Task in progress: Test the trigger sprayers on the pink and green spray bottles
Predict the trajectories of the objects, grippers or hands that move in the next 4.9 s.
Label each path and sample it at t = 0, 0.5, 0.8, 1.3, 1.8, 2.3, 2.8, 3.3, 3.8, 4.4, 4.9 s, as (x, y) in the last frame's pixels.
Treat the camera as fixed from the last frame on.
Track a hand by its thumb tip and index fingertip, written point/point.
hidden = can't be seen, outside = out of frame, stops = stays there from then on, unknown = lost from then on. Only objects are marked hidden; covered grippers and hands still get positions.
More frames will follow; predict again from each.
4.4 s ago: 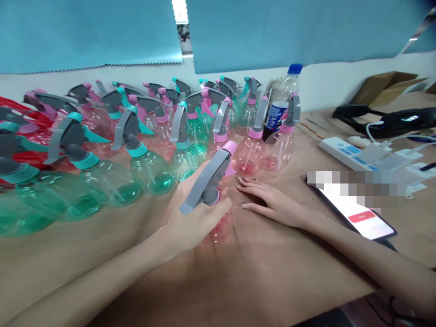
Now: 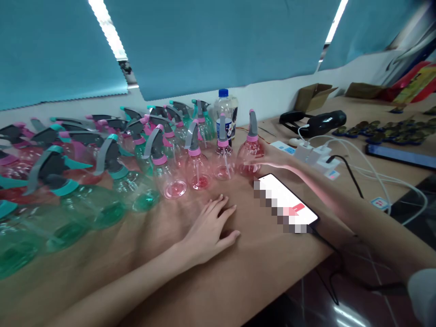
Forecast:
green spray bottle: hidden hidden hidden hidden hidden outside outside outside outside outside (84, 280)
left hand: (237, 234)/(235, 209) (241, 233)/(239, 208) (241, 233)/(239, 207) (241, 230)/(238, 208) (227, 241)/(229, 218) (114, 299)/(131, 280) unknown

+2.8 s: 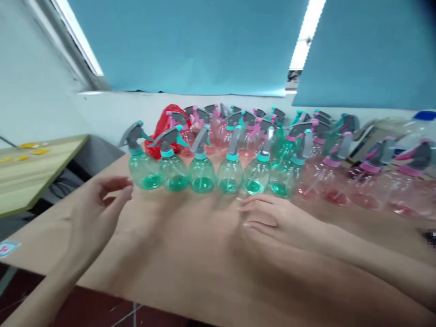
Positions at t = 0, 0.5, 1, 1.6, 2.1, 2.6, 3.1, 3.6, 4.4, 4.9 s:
green spray bottle: (142, 163) (149, 167) (138, 175) (172, 210) (247, 211) (297, 222) (281, 211) (277, 211) (290, 216) (313, 219)
left hand: (137, 185)/(132, 181) (152, 162)/(129, 149) (143, 170)/(135, 166) (179, 214)/(169, 197) (272, 231)/(252, 200) (361, 209)/(350, 181) (316, 194)/(325, 180) (313, 196)/(325, 177) (337, 205)/(315, 166) (349, 256)/(311, 183)
right hand: (251, 223)/(238, 213) (166, 210)/(160, 193) (167, 210)/(166, 191) (188, 239)/(185, 194) (251, 261)/(244, 201) (309, 261)/(300, 202) (322, 246)/(305, 204) (316, 242)/(301, 207) (332, 237)/(326, 188) (333, 220)/(328, 180)

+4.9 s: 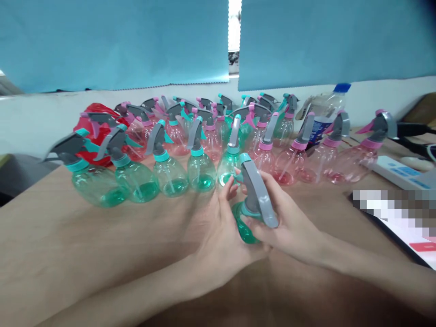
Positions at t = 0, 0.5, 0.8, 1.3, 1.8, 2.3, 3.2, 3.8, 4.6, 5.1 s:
green spray bottle: (251, 213) (259, 217) (259, 207) (263, 203) (258, 204) (257, 204) (257, 204) (258, 205) stops
left hand: (271, 247)/(234, 180) (235, 252)/(231, 207) (224, 236)/(221, 205) (224, 232)/(221, 205) stops
right hand: (243, 220)/(237, 177) (249, 205)/(234, 184) (255, 192)/(252, 185) (259, 189)/(256, 188) (246, 195)/(229, 167) (244, 193)/(227, 170) (248, 194)/(227, 173) unknown

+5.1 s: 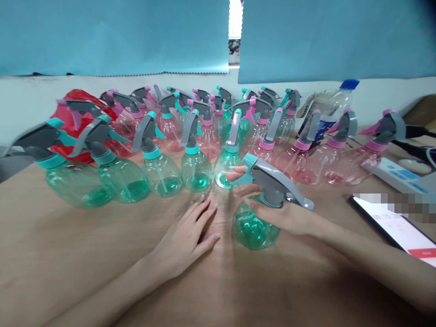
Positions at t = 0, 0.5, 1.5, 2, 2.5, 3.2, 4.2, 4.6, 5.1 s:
right hand: (248, 202)/(227, 174) (249, 203)/(227, 176) (254, 202)/(246, 193) (252, 201)/(234, 188) (251, 204)/(227, 174) (248, 201)/(226, 168) (251, 204)/(230, 179) (252, 203)/(242, 190) (250, 203)/(228, 179)

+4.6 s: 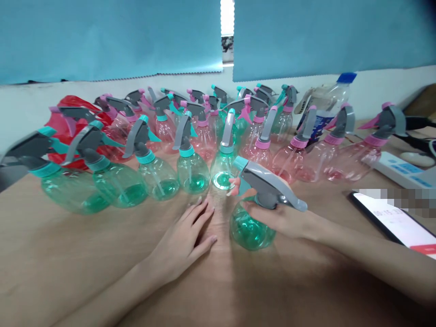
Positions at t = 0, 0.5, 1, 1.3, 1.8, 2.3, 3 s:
right hand: (247, 206)/(236, 194) (245, 206)/(221, 183) (242, 205)/(222, 172) (242, 206)/(222, 171) (245, 208)/(224, 176) (248, 208)/(223, 186) (249, 207)/(242, 199)

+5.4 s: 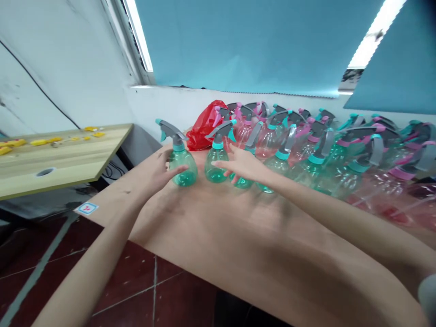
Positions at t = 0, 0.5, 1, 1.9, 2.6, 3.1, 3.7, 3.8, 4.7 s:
green spray bottle: (182, 161) (191, 155) (191, 155) (195, 154) stops
green spray bottle: (217, 158) (216, 158) (215, 166) (363, 248) (434, 248) outside outside outside hidden
left hand: (188, 167)/(180, 154) (197, 159)/(189, 145) (193, 156)/(179, 142) (411, 316)/(384, 228) outside/(418, 223) (399, 270)/(389, 220) (359, 246)/(355, 218) (361, 247)/(356, 218) (362, 248)/(357, 220)
right hand: (211, 163)/(221, 148) (201, 157)/(213, 148) (200, 169)/(211, 154) unknown

